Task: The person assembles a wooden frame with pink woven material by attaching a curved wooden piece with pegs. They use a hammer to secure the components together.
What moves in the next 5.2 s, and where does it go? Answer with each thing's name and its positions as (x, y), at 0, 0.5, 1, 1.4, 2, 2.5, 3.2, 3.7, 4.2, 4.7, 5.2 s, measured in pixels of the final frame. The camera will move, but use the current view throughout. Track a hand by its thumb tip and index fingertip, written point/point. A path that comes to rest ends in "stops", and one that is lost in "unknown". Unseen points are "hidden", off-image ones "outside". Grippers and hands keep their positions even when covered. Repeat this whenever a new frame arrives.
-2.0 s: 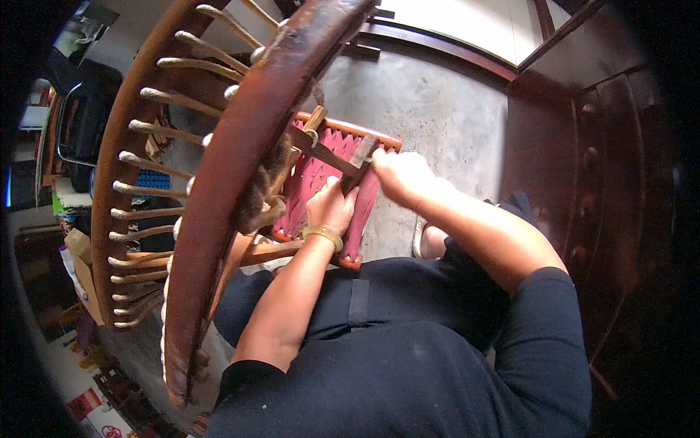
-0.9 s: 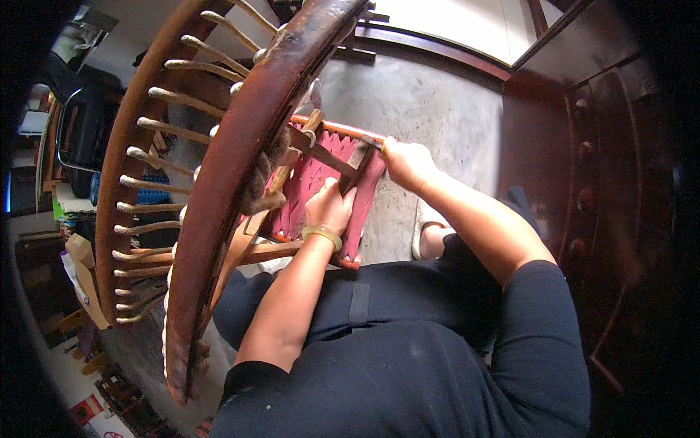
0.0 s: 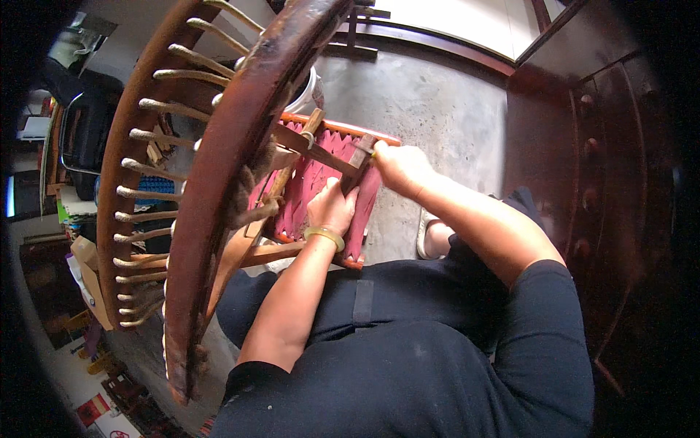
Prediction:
curved wooden frame with rope lacing: (219, 169) (213, 167) (210, 168) (217, 168) (228, 168) (230, 173) (240, 174) (253, 178) (267, 182) stops
thin metal scraping knife: (371, 152) (363, 165) (361, 166) (403, 113) (396, 127) (362, 162) (366, 156) (361, 163) (369, 131) (372, 122) (385, 119)
right hand: (384, 160)/(388, 156) (380, 173)/(383, 170) (381, 176)/(382, 170) (408, 135)/(413, 131) (404, 143)/(408, 140) (379, 168)/(381, 166) (386, 156)/(389, 156) (379, 171)/(381, 165) (389, 147)/(388, 140) (386, 139)/(388, 136) (403, 137)/(405, 134)

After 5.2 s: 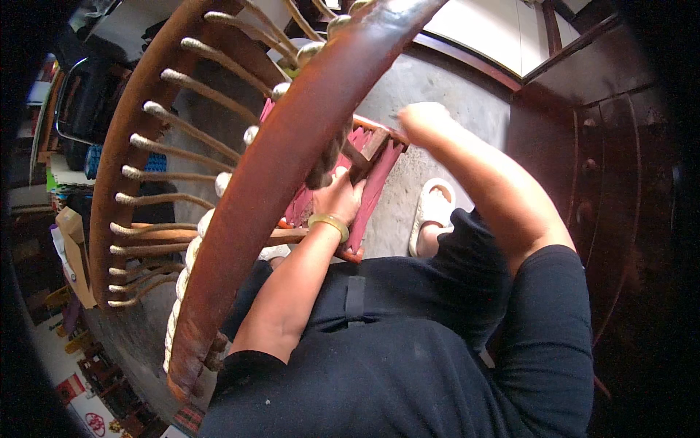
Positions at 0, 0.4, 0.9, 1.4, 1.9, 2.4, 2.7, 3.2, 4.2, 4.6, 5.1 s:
curved wooden frame with rope lacing: (273, 162) (276, 164) (270, 163) (224, 154) (171, 147) (158, 159) (157, 163) (184, 157) (230, 165) stops
thin metal scraping knife: (396, 116) (374, 154) (383, 145) (393, 143) (381, 155) (379, 150) (384, 147) (376, 157) (379, 151) (386, 139) (383, 146)
right hand: (412, 136)/(414, 133) (391, 161)/(393, 154) (396, 153)/(402, 149) (407, 157)/(409, 154) (400, 169)/(400, 168) (397, 167)/(398, 166) (400, 164)/(400, 162) (394, 166)/(397, 164) (396, 160)/(399, 157) (398, 156)/(399, 154) (397, 153)/(399, 152)

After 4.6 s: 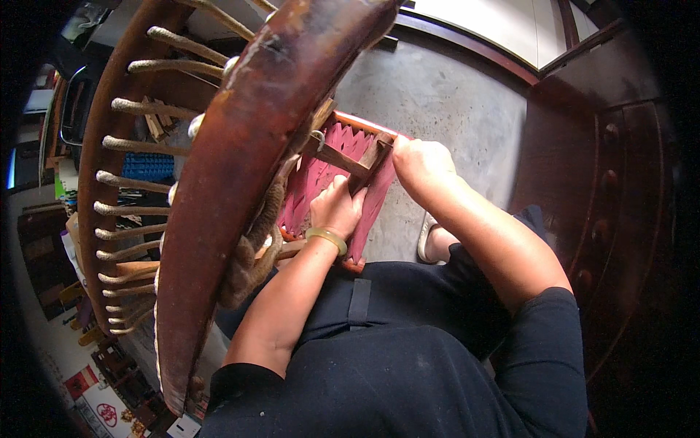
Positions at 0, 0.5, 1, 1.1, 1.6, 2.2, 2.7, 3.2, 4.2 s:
curved wooden frame with rope lacing: (226, 175) (222, 175) (218, 174) (213, 174) (202, 177) (200, 177) (200, 177) (199, 177) hidden
thin metal scraping knife: (388, 143) (385, 151) (379, 160) (389, 143) (379, 169) (376, 166) (379, 162) stops
right hand: (401, 162)/(403, 160) (401, 159)/(403, 158) (398, 164)/(400, 163) (400, 161)/(403, 161) (396, 180)/(400, 180) (394, 177)/(398, 175) (397, 175)/(400, 168) stops

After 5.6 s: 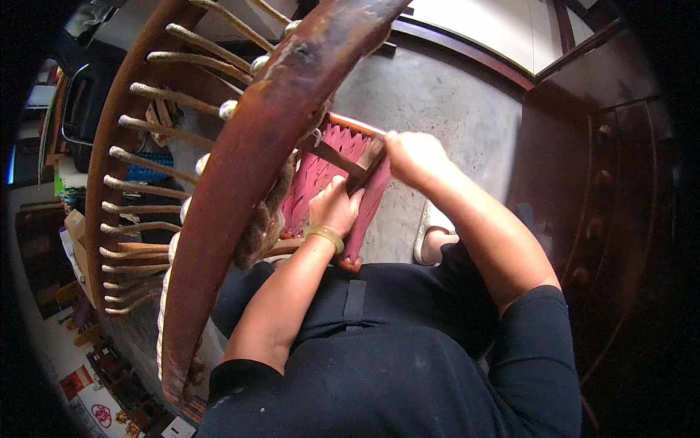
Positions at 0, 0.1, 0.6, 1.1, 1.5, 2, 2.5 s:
curved wooden frame with rope lacing: (243, 171) (249, 170) (257, 168) (245, 166) (242, 170) (249, 171) (249, 172)
thin metal scraping knife: (382, 137) (364, 165) (378, 154) (399, 136) (401, 139) (376, 166) (376, 166)
right hand: (394, 155)/(399, 155) (383, 178)/(386, 176) (393, 165)/(395, 164) (408, 153)/(411, 149) (408, 153)/(412, 152) (393, 177)/(396, 174) (394, 177)/(397, 172)

